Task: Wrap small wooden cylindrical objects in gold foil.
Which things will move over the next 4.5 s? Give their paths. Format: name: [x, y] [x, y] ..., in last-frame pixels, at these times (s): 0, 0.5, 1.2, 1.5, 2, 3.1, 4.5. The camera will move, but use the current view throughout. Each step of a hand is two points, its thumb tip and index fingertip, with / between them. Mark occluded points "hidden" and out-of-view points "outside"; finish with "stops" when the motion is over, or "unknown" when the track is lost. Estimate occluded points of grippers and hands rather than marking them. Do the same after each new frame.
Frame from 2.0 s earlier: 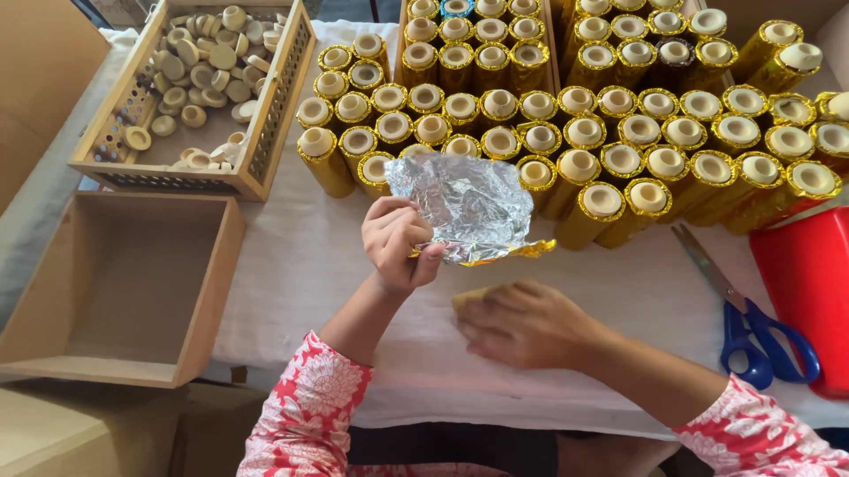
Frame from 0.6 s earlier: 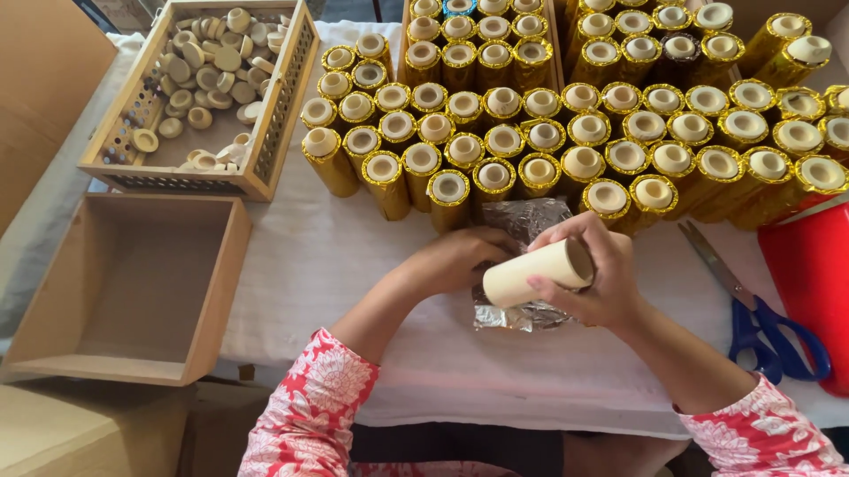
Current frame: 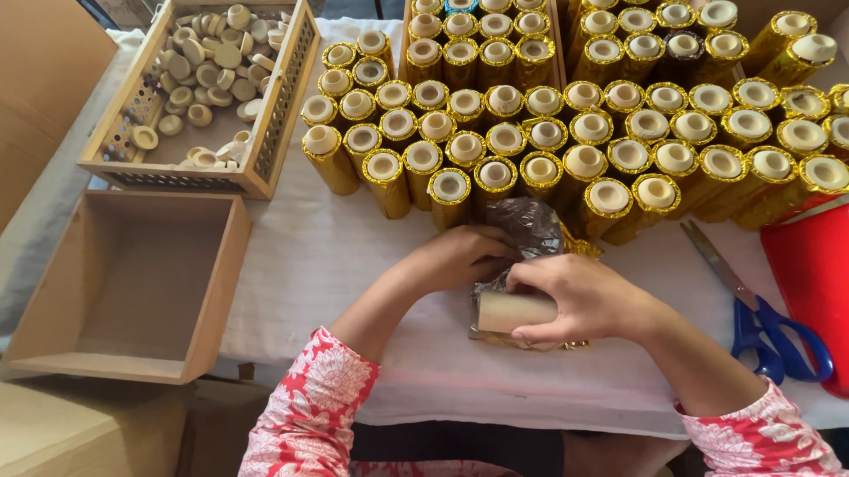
gold and silver foil sheet: [524, 258] [525, 254] [525, 257] [523, 257] [519, 268] [518, 284] [506, 277]
pale wooden cylinder: [524, 313] [521, 314] [521, 315] [522, 318] [519, 311] [515, 308] [508, 303]
left hand: [498, 268]/[516, 258] [514, 257]/[509, 254] [479, 353]/[499, 290] [484, 339]/[495, 294] [485, 335]/[484, 289] [483, 344]/[490, 310] [479, 333]/[479, 289]
right hand: [521, 338]/[516, 292] [513, 330]/[513, 295] [515, 325]/[521, 297] [513, 321]/[519, 297] [522, 315]/[518, 292] [530, 321]/[526, 294] [523, 305]/[522, 279]

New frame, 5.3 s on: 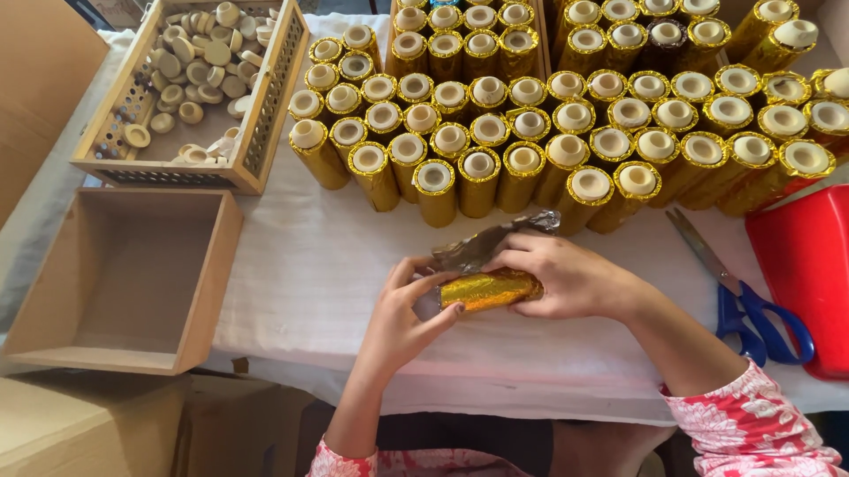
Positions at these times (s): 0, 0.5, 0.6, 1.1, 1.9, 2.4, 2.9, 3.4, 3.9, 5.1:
left hand: [458, 308]/[453, 272] [459, 306]/[454, 274] [459, 306]/[454, 274] [467, 319]/[455, 281] [463, 323]/[457, 275] [463, 315]/[455, 270] [466, 318]/[454, 280] [462, 304]/[430, 243] [462, 327]/[448, 286] [460, 320]/[448, 266]

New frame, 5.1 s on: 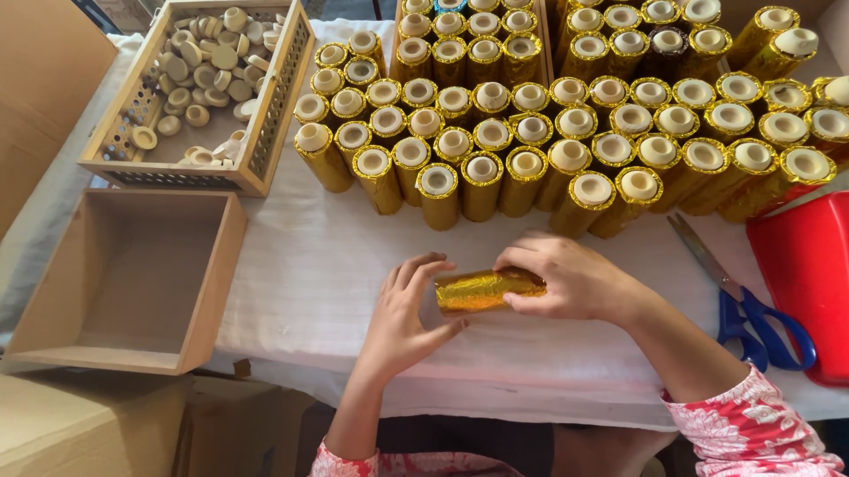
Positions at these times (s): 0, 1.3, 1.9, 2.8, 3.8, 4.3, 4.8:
gold and silver foil sheet: [488, 289] [487, 277] [487, 276] [485, 276] [488, 274] [500, 278] [514, 280]
pale wooden cylinder: [488, 290] [487, 277] [487, 276] [485, 276] [485, 274] [497, 278] [512, 280]
left hand: [462, 321]/[450, 268] [451, 303]/[449, 261] [447, 300]/[440, 253] [451, 302]/[450, 260] [451, 301]/[449, 259] [476, 306]/[465, 236] [493, 309]/[506, 239]
right hand: [510, 302]/[502, 269] [504, 279]/[505, 257] [512, 294]/[491, 254] [509, 293]/[472, 276] [534, 270]/[530, 271] [559, 251]/[550, 252] [562, 248]/[553, 247]

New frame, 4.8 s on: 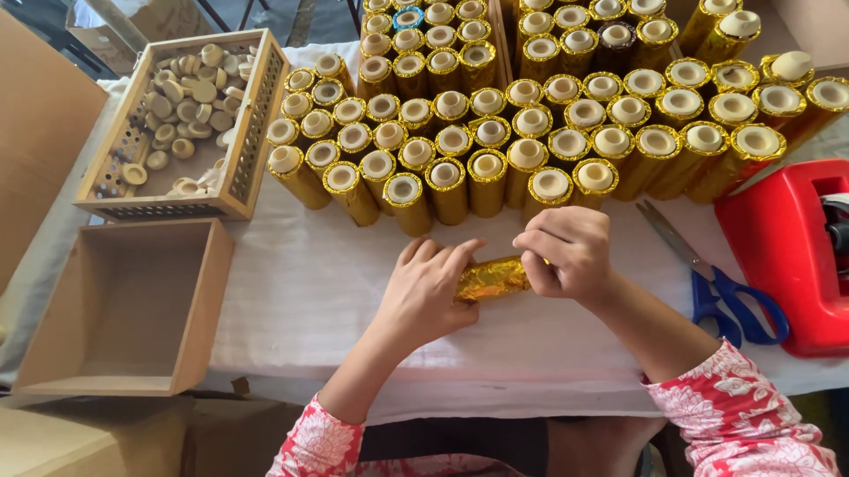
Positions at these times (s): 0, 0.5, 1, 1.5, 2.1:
gold and silver foil sheet: [488, 278] [447, 247] [457, 261] [467, 271] [474, 276]
pale wooden cylinder: [486, 278] [450, 258] [460, 269] [469, 277] [474, 281]
left hand: [473, 308]/[479, 239] [458, 281]/[429, 223] [466, 294]/[446, 238] [469, 304]/[452, 247] [453, 274]/[451, 210]
right hand: [531, 244]/[521, 243] [550, 220]/[535, 227] [546, 222]/[531, 229] [544, 223]/[529, 230] [541, 232]/[525, 237]

